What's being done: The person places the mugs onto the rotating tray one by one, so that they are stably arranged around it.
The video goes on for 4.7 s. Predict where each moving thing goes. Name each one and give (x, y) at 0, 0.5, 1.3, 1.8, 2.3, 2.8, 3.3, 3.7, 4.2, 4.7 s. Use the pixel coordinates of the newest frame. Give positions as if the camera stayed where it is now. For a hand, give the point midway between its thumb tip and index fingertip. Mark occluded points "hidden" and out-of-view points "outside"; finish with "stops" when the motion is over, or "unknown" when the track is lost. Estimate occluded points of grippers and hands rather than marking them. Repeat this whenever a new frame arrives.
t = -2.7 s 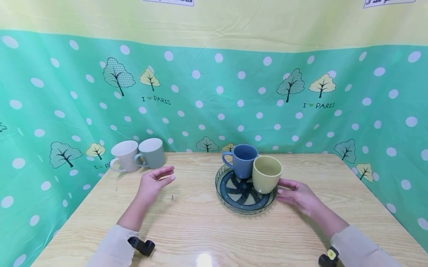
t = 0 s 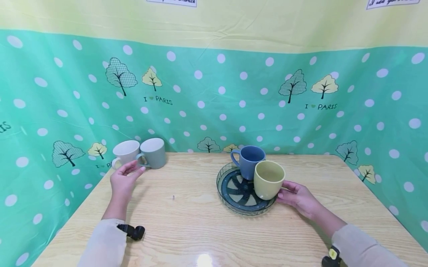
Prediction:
grey-green mug with white inside: (153, 154) (153, 154) (153, 154) (156, 154) (159, 157) (162, 157) (167, 158) (170, 160) (173, 160) (175, 161)
left hand: (135, 165) (134, 161) (137, 159) (142, 162) (144, 164) (146, 166) (150, 168) (153, 170) (156, 171) (158, 171)

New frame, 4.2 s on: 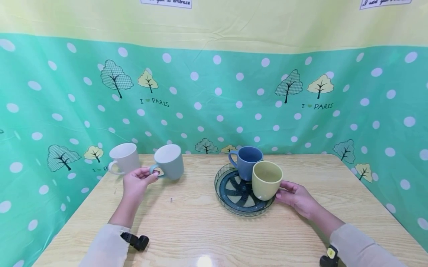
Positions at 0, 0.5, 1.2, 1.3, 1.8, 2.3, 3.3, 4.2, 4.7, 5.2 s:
grey-green mug with white inside: (170, 162) (172, 163) (175, 163) (176, 163) (179, 163) (181, 163) (187, 163) (194, 163) (201, 164) (207, 165)
left hand: (153, 173) (156, 174) (158, 174) (159, 173) (161, 173) (162, 173) (168, 172) (175, 171) (181, 171) (186, 172)

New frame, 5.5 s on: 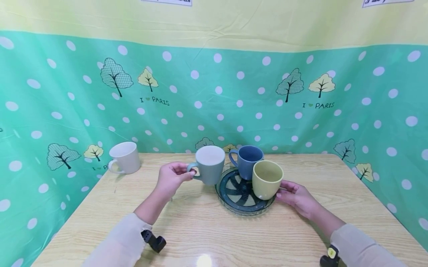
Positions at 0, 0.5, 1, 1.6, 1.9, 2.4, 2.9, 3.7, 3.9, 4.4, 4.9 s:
grey-green mug with white inside: (210, 165) (216, 165) (223, 164) (227, 165) (227, 168) (230, 166) (230, 166) (240, 162) stops
blue mug: (249, 162) (249, 162) (249, 162) (249, 162) (249, 162) (253, 161) (256, 160) (260, 160) (262, 161) (265, 163) (266, 165)
pale yellow mug: (267, 180) (267, 180) (267, 180) (267, 180) (267, 180) (267, 181) (265, 184) (263, 187) (262, 188) (259, 189) (257, 190)
left hand: (190, 172) (197, 172) (205, 171) (210, 174) (211, 178) (212, 177) (213, 173) (203, 163) (198, 162) (190, 166) (174, 167)

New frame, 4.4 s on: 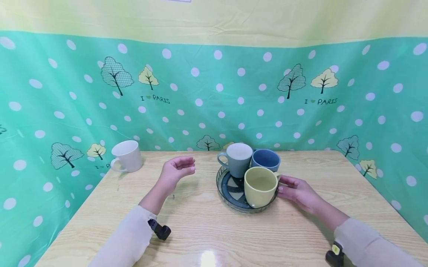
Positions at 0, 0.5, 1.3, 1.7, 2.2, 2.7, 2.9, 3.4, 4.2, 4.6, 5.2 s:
left hand: (191, 165) (175, 165) (161, 167) (153, 167) (140, 166) (122, 166) (117, 166) (107, 163) (108, 161) (109, 164) (110, 165)

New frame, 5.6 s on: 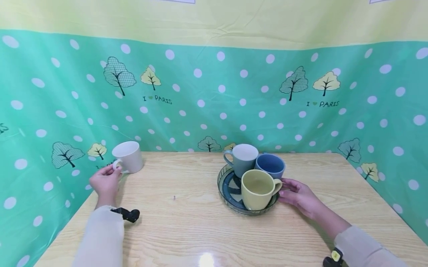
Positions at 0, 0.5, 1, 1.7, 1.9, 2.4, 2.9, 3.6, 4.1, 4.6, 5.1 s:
white mug: (128, 157) (131, 156) (136, 156) (141, 156) (142, 156) (147, 158) (150, 158) (157, 159) (163, 161) (173, 162) (184, 163)
left hand: (113, 166) (116, 165) (119, 166) (126, 167) (127, 168) (130, 168) (133, 170) (139, 171) (145, 172) (154, 172) (165, 174)

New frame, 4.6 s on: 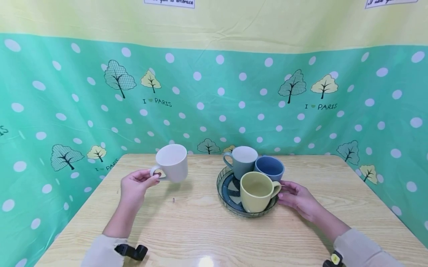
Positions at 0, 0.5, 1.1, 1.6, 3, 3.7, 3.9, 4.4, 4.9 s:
white mug: (173, 163) (183, 165) (200, 168) (208, 171) (226, 170) stops
blue mug: (270, 167) (270, 168) (271, 171) (271, 172) (272, 174) stops
pale yellow mug: (255, 192) (254, 192) (253, 192) (251, 192) (249, 192) (249, 192) (249, 192) (249, 192) (245, 192)
left hand: (154, 174) (164, 176) (181, 178) (188, 180) (208, 181) (213, 183) (214, 184) (218, 186) (219, 187)

